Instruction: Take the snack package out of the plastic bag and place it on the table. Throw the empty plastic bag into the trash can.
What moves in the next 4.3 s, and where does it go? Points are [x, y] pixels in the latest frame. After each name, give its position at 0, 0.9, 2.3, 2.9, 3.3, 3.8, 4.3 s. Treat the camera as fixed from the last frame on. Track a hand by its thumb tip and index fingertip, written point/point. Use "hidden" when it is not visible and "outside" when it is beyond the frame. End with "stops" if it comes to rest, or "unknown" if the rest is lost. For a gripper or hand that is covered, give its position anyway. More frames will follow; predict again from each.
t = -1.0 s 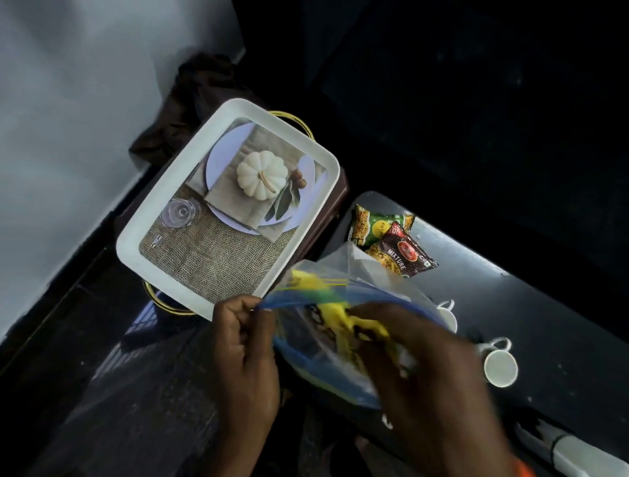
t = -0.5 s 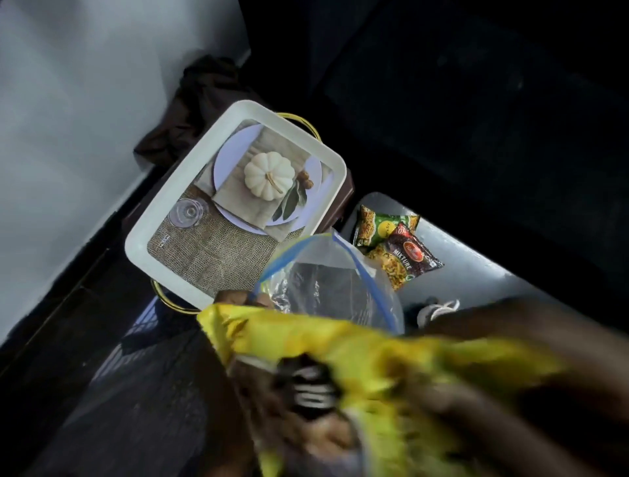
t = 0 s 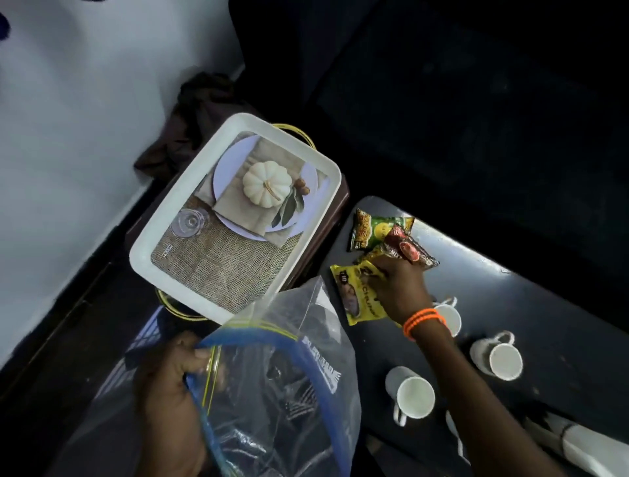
yellow Zoff soya chunks packet: [362, 292] [364, 277] stops
clear plastic bag with blue zip: [285, 384] [395, 378] outside outside outside outside hidden
left hand: [202, 350]/[220, 331] [400, 307]/[401, 307] outside outside outside outside outside
right hand: [366, 277]/[365, 273] [402, 331]/[407, 305] outside outside outside outside outside

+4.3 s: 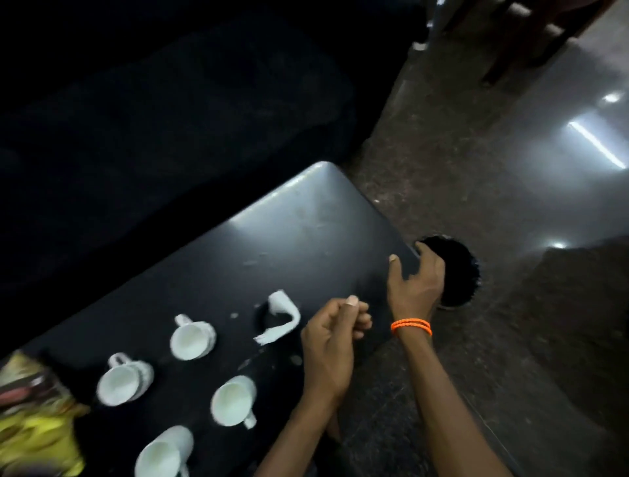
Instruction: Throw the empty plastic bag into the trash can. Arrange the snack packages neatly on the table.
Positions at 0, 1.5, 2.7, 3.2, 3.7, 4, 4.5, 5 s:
yellow Zoff soya chunks packet: [37, 447] [30, 350] [103, 315] stops
brown mixture snack packet: [30, 395] [30, 395] [30, 395] [16, 420] [161, 267] [197, 269] stops
left hand: [353, 297]/[368, 309] outside [33, 340]/[31, 321] outside [124, 257]/[126, 259] [185, 276]/[172, 254] [191, 275]/[178, 249] outside/[8, 324]
right hand: [396, 259]/[418, 247] [23, 355]/[24, 335] [88, 330]/[90, 298] outside/[8, 396] [145, 277]/[160, 260] [193, 277]/[201, 238] [208, 269]/[201, 243] [64, 327]/[55, 290]

